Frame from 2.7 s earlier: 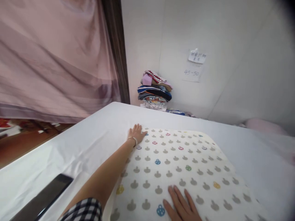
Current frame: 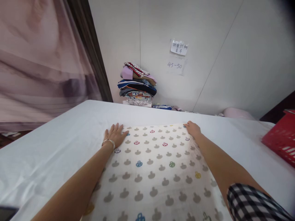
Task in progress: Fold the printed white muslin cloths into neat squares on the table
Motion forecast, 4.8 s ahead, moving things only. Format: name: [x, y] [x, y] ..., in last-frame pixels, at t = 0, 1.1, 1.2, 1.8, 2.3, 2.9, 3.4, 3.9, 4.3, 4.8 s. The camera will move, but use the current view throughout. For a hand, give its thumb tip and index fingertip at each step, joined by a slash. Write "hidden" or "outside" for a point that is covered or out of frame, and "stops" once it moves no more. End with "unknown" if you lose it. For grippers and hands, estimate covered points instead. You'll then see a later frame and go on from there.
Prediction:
white mushroom-print muslin cloth: [156, 163] [160, 166] [160, 166] [160, 166] [160, 166] [160, 166] [160, 166] [165, 171] [166, 179] [167, 184]
right hand: [185, 124]/[187, 126] [180, 129]/[181, 122] [178, 131]/[179, 124] [181, 133]/[183, 127] [209, 179]/[207, 162] [231, 204]/[223, 184] outside outside outside outside

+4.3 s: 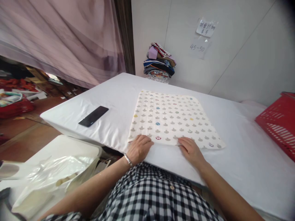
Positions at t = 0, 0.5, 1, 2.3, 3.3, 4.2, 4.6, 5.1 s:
left hand: [150, 145]/[154, 144] [160, 144]/[159, 146] [161, 143]/[159, 146] [143, 139]/[151, 135] [140, 143]/[150, 138] [143, 142]/[146, 132] [145, 145]/[146, 132] [144, 145]/[146, 132]
right hand: [182, 146]/[177, 142] [181, 145]/[178, 142] [182, 144]/[178, 140] [183, 145]/[176, 139] [169, 149]/[165, 141] [223, 138]/[222, 139] [221, 141]/[221, 142] [220, 142]/[220, 143]

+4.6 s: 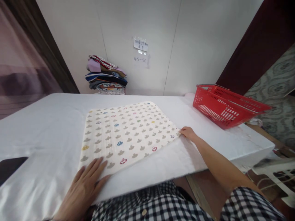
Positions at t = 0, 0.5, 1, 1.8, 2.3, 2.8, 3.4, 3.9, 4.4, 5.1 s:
white mushroom-print muslin cloth: [127, 127] [127, 128] [129, 129] [133, 129] [130, 130] stops

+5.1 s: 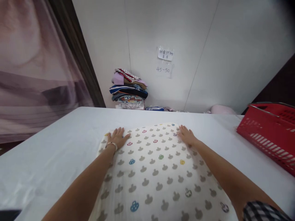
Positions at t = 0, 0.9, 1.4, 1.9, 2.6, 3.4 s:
white mushroom-print muslin cloth: [150, 162] [150, 162] [150, 162] [154, 171] stops
left hand: [129, 134]/[123, 128] [117, 176]/[117, 161] outside/[101, 203] outside outside outside
right hand: [178, 133]/[179, 128] [203, 171]/[202, 157] [220, 183]/[217, 169] unknown

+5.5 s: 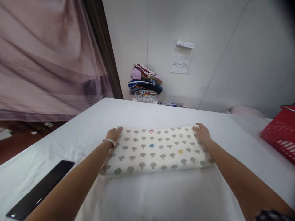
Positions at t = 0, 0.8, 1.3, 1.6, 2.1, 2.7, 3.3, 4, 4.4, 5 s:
white mushroom-print muslin cloth: [158, 148] [157, 146] [157, 146] [157, 146] [157, 146] [163, 149] [166, 158] [169, 158] [168, 158] [167, 155]
left hand: [122, 126]/[120, 132] [140, 141]/[137, 131] [139, 140]/[136, 131] [140, 140]/[136, 131] [128, 150]/[129, 143] [109, 166]/[107, 159] [115, 182]/[114, 175] [137, 181]/[132, 163] [118, 165]/[115, 157] [121, 156]/[120, 157]
right hand: [194, 126]/[195, 125] [170, 140]/[169, 130] [182, 137]/[183, 130] [189, 141]/[190, 133] [230, 157]/[226, 154] [216, 159]/[217, 159] [230, 171]/[234, 175] [182, 165]/[182, 153] [185, 158]/[185, 148] [208, 152]/[213, 146]

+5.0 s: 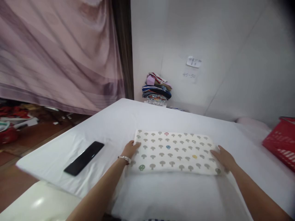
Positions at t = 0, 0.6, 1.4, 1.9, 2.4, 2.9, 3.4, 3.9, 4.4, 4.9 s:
white mushroom-print muslin cloth: [175, 151] [157, 133] [157, 131] [157, 131] [156, 132] [154, 132] [155, 132] [155, 131] [155, 131] [157, 133]
left hand: [140, 143]/[138, 145] [149, 107]/[144, 104] [185, 159]/[186, 156] [195, 142]/[188, 144] [182, 137]/[180, 138] [195, 142]/[190, 144] [196, 140]/[192, 141] [193, 141]/[193, 142] [194, 144]/[192, 144] [195, 143]/[195, 142]
right hand: [212, 150]/[217, 146] [199, 166]/[195, 164] [199, 147]/[198, 141] [197, 147]/[194, 139] [195, 148]/[191, 143] [198, 144]/[196, 141] [197, 144]/[195, 141] [197, 142]/[194, 140] [198, 141]/[194, 140] [197, 143]/[195, 143]

